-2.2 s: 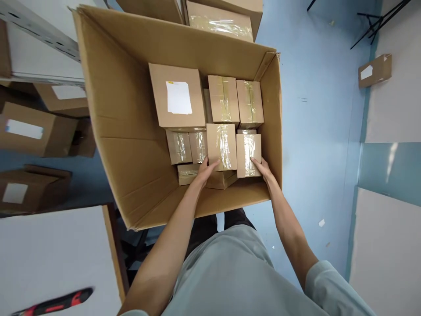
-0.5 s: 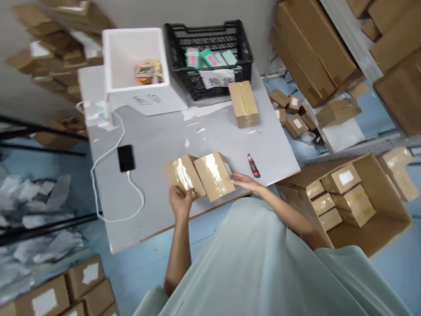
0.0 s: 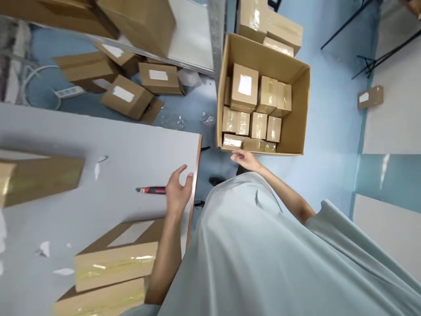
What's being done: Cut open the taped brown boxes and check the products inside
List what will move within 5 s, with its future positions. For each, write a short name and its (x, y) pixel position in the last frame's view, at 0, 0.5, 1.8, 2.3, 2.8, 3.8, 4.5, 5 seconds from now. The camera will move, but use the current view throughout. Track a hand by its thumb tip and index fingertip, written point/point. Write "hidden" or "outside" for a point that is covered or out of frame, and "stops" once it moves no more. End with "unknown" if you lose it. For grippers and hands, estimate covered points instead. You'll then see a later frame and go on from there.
small taped brown box with label: (257, 146) (260, 141) (183, 144) (96, 246) (99, 250) hidden hidden hidden
right hand: (229, 158)/(229, 154) (254, 151)/(251, 143) (206, 163)/(212, 123) (143, 233)/(124, 210) unknown

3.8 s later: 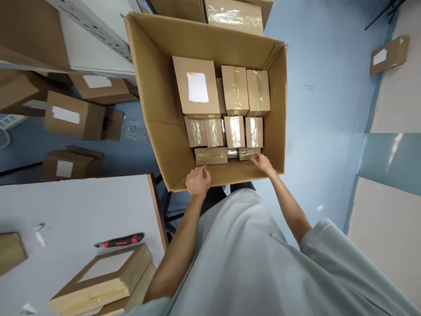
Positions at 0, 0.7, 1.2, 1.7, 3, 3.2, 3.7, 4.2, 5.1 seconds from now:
medium taped brown box: (102, 279) (102, 279) (102, 279) (102, 279) (102, 279) (102, 279) (130, 294) (118, 300) outside
large taped brown box with white label: (197, 87) (194, 82) (193, 86) (206, 114) outside outside outside outside outside
left hand: (203, 168)/(207, 166) (202, 174)/(204, 172) (189, 109)/(184, 105) (199, 136)/(181, 124) outside outside outside outside outside
right hand: (251, 157)/(252, 154) (184, 106)/(210, 93) (194, 116)/(208, 97) unknown

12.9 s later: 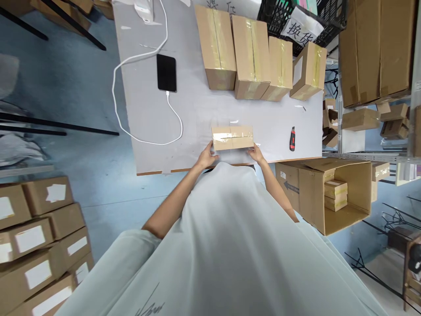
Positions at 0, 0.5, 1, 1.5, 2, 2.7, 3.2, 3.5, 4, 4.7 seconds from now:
small taped brown box with label: (233, 140) (231, 132) (232, 133) (233, 140) (236, 140) (252, 135) (252, 136) (257, 134) (270, 136) (249, 139)
left hand: (220, 156)/(215, 143) (216, 150)/(214, 142) (216, 153)/(218, 146) (214, 146)/(215, 142) (214, 148)/(214, 142) (236, 147)/(236, 142) (233, 142)/(230, 136) (240, 132)/(237, 131) (247, 138)/(241, 139) (227, 135)/(228, 141)
right hand: (245, 150)/(246, 142) (249, 143)/(249, 137) (247, 145)/(245, 141) (253, 139)/(252, 139) (247, 143)/(248, 137) (260, 143)/(259, 137) (259, 141)/(260, 135) (260, 138)/(259, 132) (283, 132)/(279, 131) (260, 137)/(255, 136)

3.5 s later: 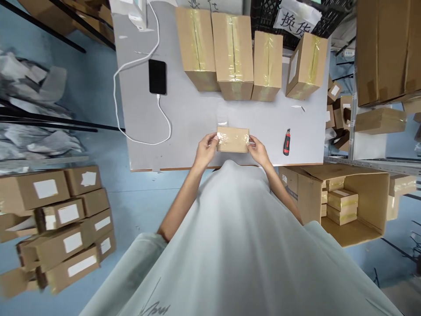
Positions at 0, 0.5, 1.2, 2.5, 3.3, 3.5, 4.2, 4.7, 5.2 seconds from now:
medium taped brown box: (197, 48) (197, 48) (197, 48) (197, 48) (197, 48) (197, 48) (197, 48) (206, 50) (228, 57)
narrow taped brown box: (267, 65) (267, 65) (267, 65) (267, 65) (267, 65) (267, 65) (267, 65) (272, 71) (289, 70)
small taped brown box with label: (233, 140) (251, 142) (229, 145) (225, 142) (246, 144) (239, 143) stops
large taped brown box with white label: (232, 55) (232, 55) (232, 55) (232, 55) (232, 55) (232, 55) (232, 55) (241, 60) (260, 62)
left hand: (218, 137)/(219, 135) (232, 142)/(229, 142) (212, 138)/(215, 144) (210, 141)/(211, 140) (232, 141)/(230, 146) (225, 140)/(223, 145) unknown
right hand: (244, 143)/(246, 136) (272, 136)/(269, 135) (244, 142)/(243, 139) (239, 145)/(238, 143) (264, 141)/(263, 139) (257, 138)/(255, 137) (267, 100)/(276, 101) (273, 87)/(278, 91) (281, 117)/(288, 118)

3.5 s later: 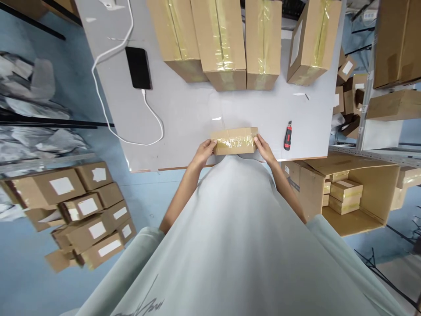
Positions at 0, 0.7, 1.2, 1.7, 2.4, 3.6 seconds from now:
medium taped brown box: (175, 37) (175, 37) (186, 28) (216, 41) stops
narrow taped brown box: (263, 43) (263, 43) (270, 52) (292, 48) stops
small taped brown box with label: (234, 141) (235, 140) (235, 140) (235, 140) (240, 138) (212, 144)
large taped brown box with white label: (219, 42) (219, 42) (230, 40) (255, 43) stops
red and black utility knife: (288, 135) (288, 135) (288, 135) (288, 135) (273, 131) (206, 145)
right hand: (254, 135)/(253, 132) (265, 89)/(276, 89) (272, 73)/(278, 76) (282, 108)/(289, 108) (270, 131)/(272, 130) (208, 146)/(218, 143)

